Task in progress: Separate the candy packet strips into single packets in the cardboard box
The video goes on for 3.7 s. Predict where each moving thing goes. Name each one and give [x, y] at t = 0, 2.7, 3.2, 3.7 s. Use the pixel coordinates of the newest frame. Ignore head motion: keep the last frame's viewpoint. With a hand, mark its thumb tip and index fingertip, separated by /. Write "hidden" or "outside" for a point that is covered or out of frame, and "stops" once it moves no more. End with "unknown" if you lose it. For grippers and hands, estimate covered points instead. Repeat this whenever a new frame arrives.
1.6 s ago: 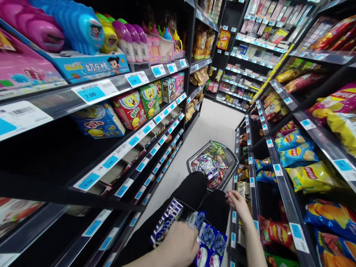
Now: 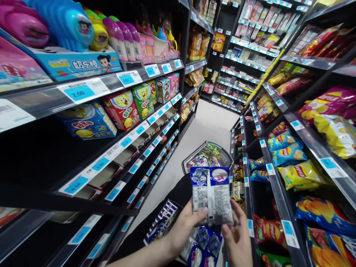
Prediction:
blueberry gummy candy packet: [211, 196] [228, 221] [220, 225] [225, 221]
left hand: [211, 212]/[213, 197] [208, 202]/[197, 213] [208, 206]/[191, 213] outside/[233, 215]

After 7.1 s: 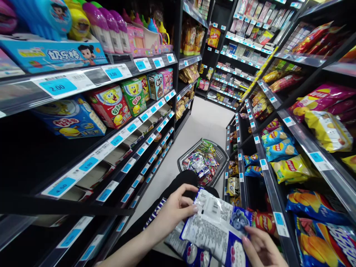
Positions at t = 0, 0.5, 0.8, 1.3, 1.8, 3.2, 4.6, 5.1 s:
blueberry gummy candy packet: [217, 226] [221, 229] [216, 233] [224, 172] hidden hidden hidden hidden
blueberry gummy candy packet: [182, 245] [182, 245] [186, 238] [189, 231] [187, 231] [207, 209] [216, 234] [224, 232]
left hand: [201, 208]/[201, 195] [195, 216]/[201, 218] [202, 224]/[193, 212] outside/[202, 256] [192, 264]/[200, 257] [206, 227]/[211, 208] [207, 223]/[205, 215] [202, 219]/[204, 222]

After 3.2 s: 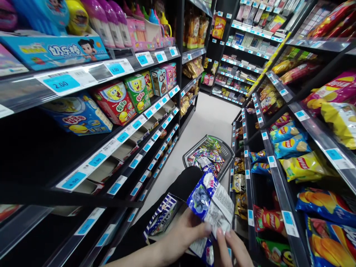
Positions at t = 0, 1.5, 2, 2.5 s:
blueberry gummy candy packet: [211, 205] [220, 232] [229, 230] [229, 214]
left hand: [211, 225]/[216, 205] [211, 220]/[210, 212] [207, 216]/[208, 219] [229, 238]/[227, 197]

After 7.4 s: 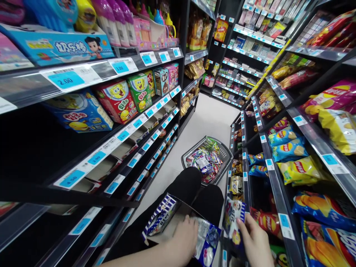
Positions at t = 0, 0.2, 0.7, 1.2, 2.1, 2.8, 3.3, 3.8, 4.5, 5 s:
blueberry gummy candy packet: [234, 220] [227, 189] hidden hidden hidden hidden hidden hidden hidden hidden
blueberry gummy candy packet: [205, 242] [205, 242] [202, 255] [209, 221] [220, 256] [226, 249] [223, 237] [228, 238] [222, 240] [236, 246]
left hand: [193, 244]/[198, 226] [191, 247]/[199, 217] [193, 256]/[201, 230] [208, 231]/[207, 228] [199, 236]/[201, 224] [206, 223]/[203, 221] [208, 220]/[204, 187] [217, 235]/[213, 222] [212, 230]/[212, 230] [223, 225]/[222, 227]
right hand: [236, 215]/[238, 223] [230, 186]/[232, 190] [228, 223]/[223, 219] [232, 250]/[230, 235] unknown

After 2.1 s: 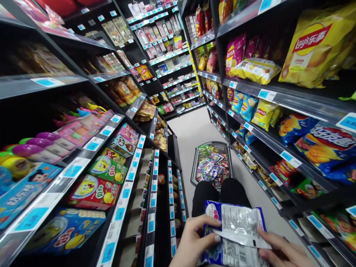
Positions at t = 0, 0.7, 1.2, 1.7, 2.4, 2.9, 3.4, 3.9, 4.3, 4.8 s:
blueberry gummy candy packet: [235, 236] [230, 228] [226, 220] [226, 219] [227, 223] [228, 220] [215, 202] [219, 204] [219, 206] [217, 208]
left hand: [217, 236]/[216, 224] [212, 221]/[211, 222] [209, 218]/[199, 196] [224, 223]/[218, 215] [223, 221]/[223, 221] [218, 212]/[223, 213] [215, 205]/[218, 200] [213, 198]/[218, 193] [213, 195]/[217, 196] [208, 192]/[215, 189]

